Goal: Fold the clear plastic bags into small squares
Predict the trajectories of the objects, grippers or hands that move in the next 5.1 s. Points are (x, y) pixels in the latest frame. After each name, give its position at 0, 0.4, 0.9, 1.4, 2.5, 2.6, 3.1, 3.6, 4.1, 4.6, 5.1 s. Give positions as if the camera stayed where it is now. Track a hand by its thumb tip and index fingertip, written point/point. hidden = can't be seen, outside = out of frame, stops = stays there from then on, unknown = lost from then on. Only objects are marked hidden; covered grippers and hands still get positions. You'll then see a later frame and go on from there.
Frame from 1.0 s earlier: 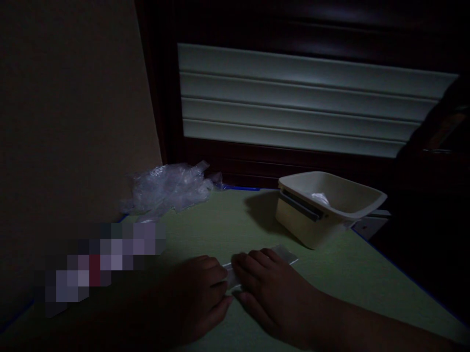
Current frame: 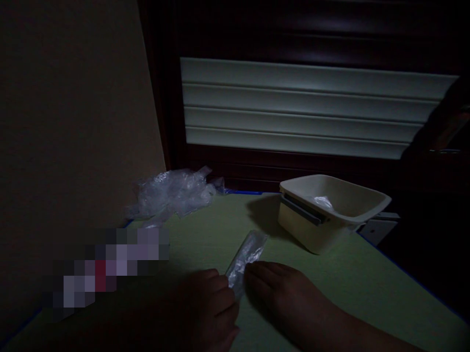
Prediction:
folded clear plastic bag: (239, 269) (245, 274) (242, 276) (242, 266) (239, 266) (240, 266) (239, 264) (239, 264) (241, 265) (243, 269) (241, 280)
left hand: (237, 323)/(229, 324) (225, 293)/(242, 291) (227, 291)/(238, 296) (234, 286)/(241, 289) (229, 277)/(240, 259) (229, 278)/(239, 258) (235, 280)/(238, 287) (233, 278)/(241, 278) (228, 276)/(238, 279) (230, 279)/(236, 282) (226, 271)/(235, 261)
right hand: (256, 292)/(246, 293) (261, 284)/(244, 282) (259, 294)/(253, 300) (265, 287)/(253, 292) (253, 281)/(255, 278) (252, 282)/(254, 284) (252, 280)/(242, 283) (260, 290)/(238, 272) (254, 283)/(245, 282) (252, 279)/(249, 291) (251, 279)/(243, 272)

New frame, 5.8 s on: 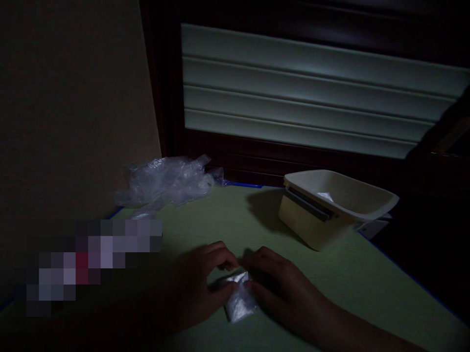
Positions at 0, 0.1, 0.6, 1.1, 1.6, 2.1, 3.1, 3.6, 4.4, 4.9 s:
folded clear plastic bag: (239, 297) (239, 297) (238, 297) (241, 277) (243, 274) (240, 268) hidden hidden hidden (324, 196)
left hand: (230, 280)/(236, 274) (231, 281)/(235, 272) (235, 285)/(234, 284) (236, 278)/(231, 282) (243, 290)/(234, 281) (239, 276)/(231, 277) (217, 270)/(230, 256) (215, 270)/(228, 257) (221, 284)/(228, 262) (84, 326)/(113, 297)
right hand: (250, 283)/(237, 279) (250, 284)/(235, 279) (246, 286)/(243, 287) (252, 271)/(250, 251) (246, 274)/(257, 278) (248, 269)/(253, 271) unknown

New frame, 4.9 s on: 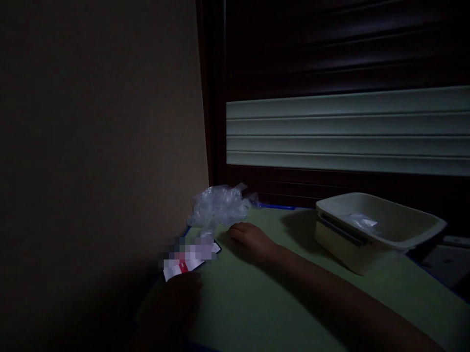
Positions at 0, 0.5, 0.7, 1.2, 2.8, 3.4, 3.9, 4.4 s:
crumpled clear plastic bag: (206, 238) (206, 239) (207, 239) (247, 231) hidden (277, 260) (284, 251) (295, 257)
left hand: (191, 299)/(202, 285) (191, 305)/(203, 291) stops
right hand: (232, 240)/(226, 238) (215, 239)/(209, 236) (213, 240)/(210, 236) (254, 236)/(255, 244) (296, 250)/(292, 253) (283, 264)/(283, 261) (304, 243)/(306, 247) (306, 238)/(307, 245)

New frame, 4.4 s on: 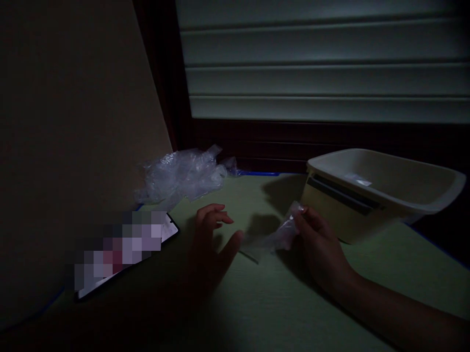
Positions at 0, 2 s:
crumpled clear plastic bag: (273, 238) (255, 226)
right hand: (290, 211)/(291, 219) (281, 218)/(281, 226)

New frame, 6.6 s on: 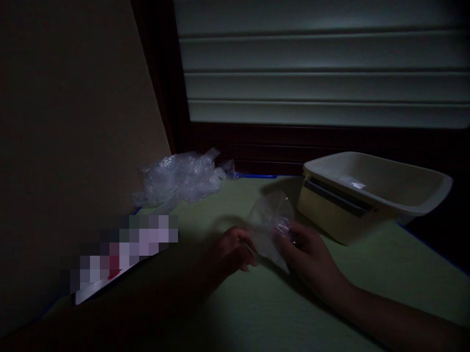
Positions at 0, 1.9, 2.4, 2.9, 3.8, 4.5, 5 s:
crumpled clear plastic bag: (269, 228) hidden (256, 289) (254, 272) (250, 267) (250, 254) (255, 274)
right hand: (273, 232)/(277, 245) (288, 242)/(286, 219) (271, 259)/(261, 255) (264, 241)/(276, 257) (267, 236)/(276, 257) (286, 216)/(288, 211) (266, 247)/(273, 210)

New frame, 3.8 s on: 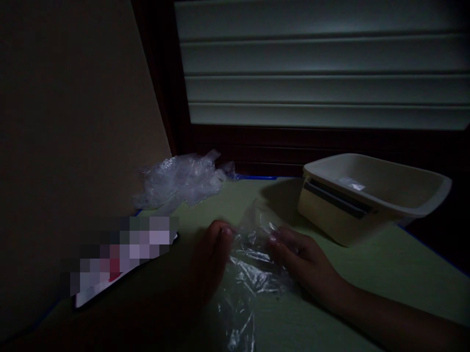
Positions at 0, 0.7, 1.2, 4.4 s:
crumpled clear plastic bag: (251, 269) (251, 256) (256, 276) (276, 298)
right hand: (268, 238)/(277, 258) (287, 217)/(288, 213) (267, 249)/(273, 212) (291, 217)/(291, 223)

